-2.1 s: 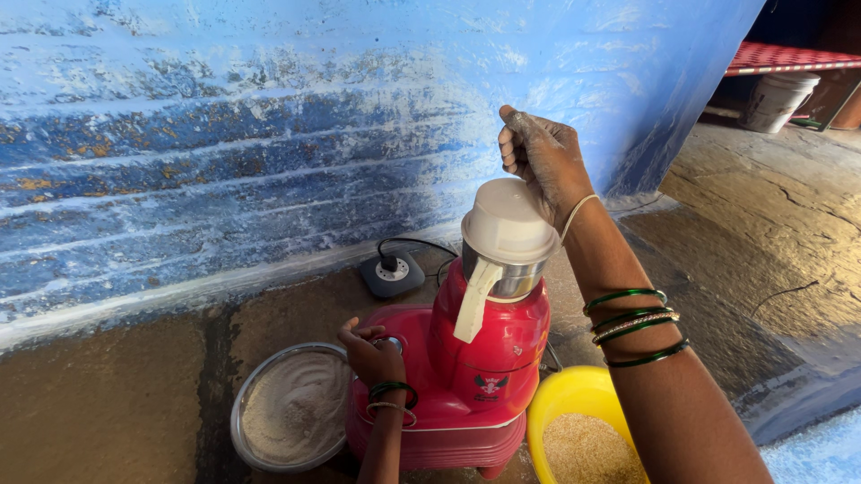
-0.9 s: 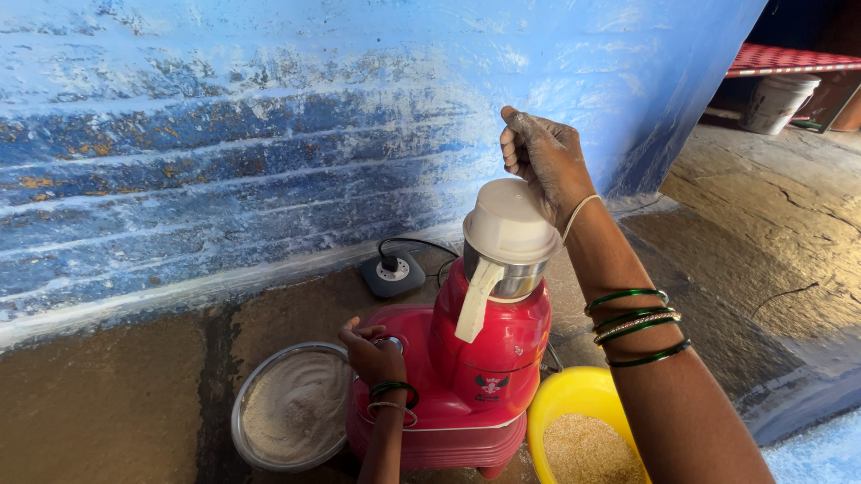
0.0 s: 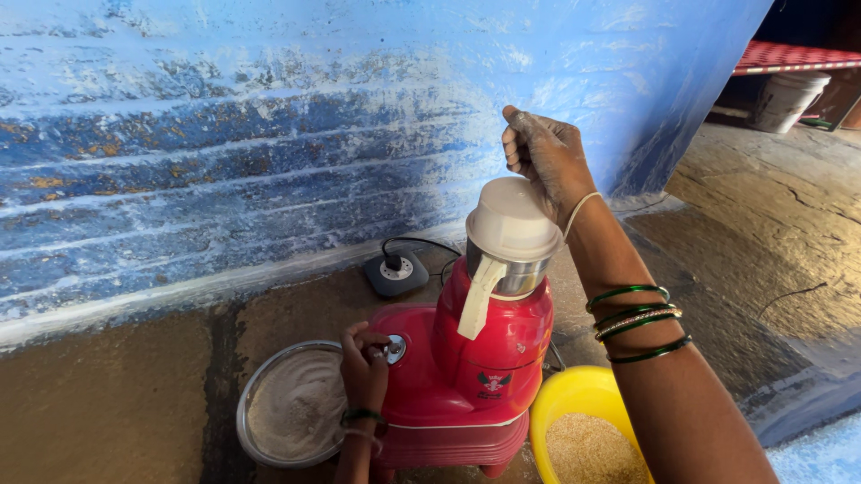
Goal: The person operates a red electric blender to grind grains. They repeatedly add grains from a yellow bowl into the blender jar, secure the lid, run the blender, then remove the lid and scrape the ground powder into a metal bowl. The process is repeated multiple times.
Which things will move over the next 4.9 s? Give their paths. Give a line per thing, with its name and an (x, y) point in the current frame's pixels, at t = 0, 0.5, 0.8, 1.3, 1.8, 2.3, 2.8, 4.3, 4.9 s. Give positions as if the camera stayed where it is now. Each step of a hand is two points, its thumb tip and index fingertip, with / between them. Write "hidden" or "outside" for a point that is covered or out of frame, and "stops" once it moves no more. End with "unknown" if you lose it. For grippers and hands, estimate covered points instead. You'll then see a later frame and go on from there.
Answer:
steel blender jar with white handle: (507, 269) (507, 269) (507, 269) (507, 269) (507, 269) (507, 269) (507, 269) (517, 270) outside
white plastic jar lid: (514, 218) (509, 217) (508, 215) (507, 216) (505, 218) (503, 218) (508, 217) (503, 192) outside
left hand: (372, 348)/(365, 324) (371, 348)/(370, 341) (367, 352)/(371, 342) (371, 352)/(365, 347) (370, 349)/(364, 348) (368, 349)/(365, 347) (370, 342)/(364, 343) (456, 253)/(486, 289) (411, 479)/outside
right hand: (508, 111)/(505, 135) (501, 111)/(501, 136) (502, 109)/(497, 130) (501, 111)/(495, 128) (501, 114)/(490, 123) (497, 113)/(489, 126) (504, 107)/(503, 135) (596, 386)/(585, 395) (636, 420)/(623, 431)

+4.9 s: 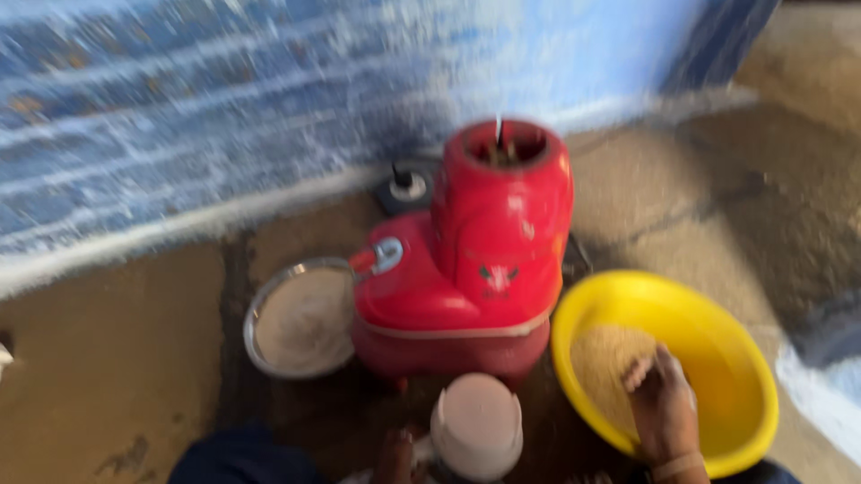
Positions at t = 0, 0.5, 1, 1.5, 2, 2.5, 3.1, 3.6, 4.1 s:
steel blender jar with white handle: (471, 454) (487, 465) (480, 458) (476, 470) (480, 456) (470, 454) (476, 454) (477, 455) (471, 461)
white plastic jar lid: (478, 425) (499, 435) (486, 442) (489, 440) (492, 434) (465, 439) (468, 434) (469, 437) (467, 455)
left hand: (424, 410)/(435, 440) (439, 433)/(443, 461) (436, 421)/(434, 449) (496, 472)/(451, 401) (432, 412)/(435, 429) (446, 416)/(446, 446) (448, 420)/(444, 447) (450, 419)/(446, 444) (449, 415)/(447, 435)
right hand: (662, 355)/(646, 365) (650, 357)/(638, 363) (646, 359)/(636, 368) (622, 358)/(637, 363) (530, 398)/(530, 383) (434, 451)/(455, 399) (444, 445)/(454, 397) (447, 449)/(452, 402) (453, 480)/(437, 424)

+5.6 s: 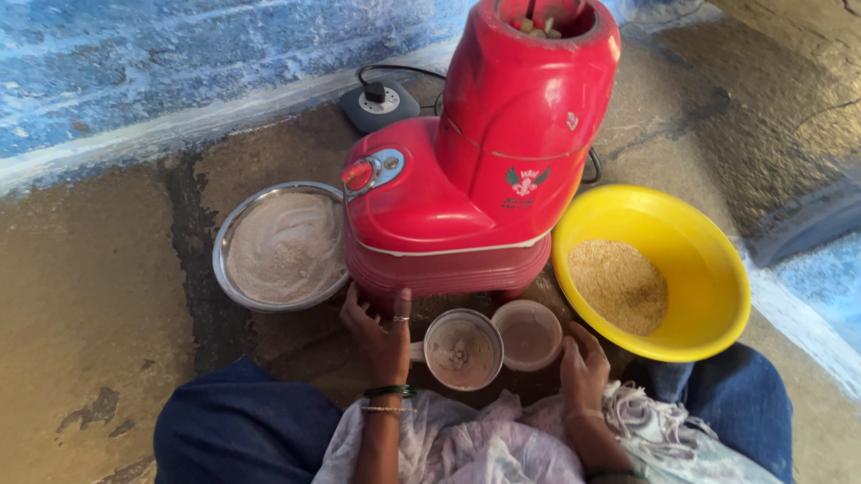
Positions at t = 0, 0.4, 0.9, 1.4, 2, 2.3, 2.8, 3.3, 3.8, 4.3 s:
steel blender jar with white handle: (463, 350) (463, 350) (463, 350) (463, 350) (435, 392) (458, 392) (451, 352) (342, 310) (321, 311) (307, 311)
metal bowl of ground powder: (285, 246) (285, 246) (285, 246) (267, 281) (284, 307) (312, 345) (302, 354) stops
left hand: (403, 294)/(353, 284) (422, 283)/(339, 277) (425, 258)/(351, 247) (340, 310)/(323, 299) (340, 335)/(344, 330) (389, 364)/(385, 360) (392, 322)/(415, 317) (267, 306)/(300, 296) (228, 309)/(270, 300) (215, 319)/(252, 309)
right hand: (568, 336)/(571, 323) (523, 297)/(530, 287) (505, 283)/(521, 277) (468, 364)/(473, 354) (467, 369)/(470, 367) (488, 362)/(488, 358) (494, 331)/(493, 322) (340, 325)/(342, 299) (296, 330)/(280, 318) (294, 337)/(278, 295)

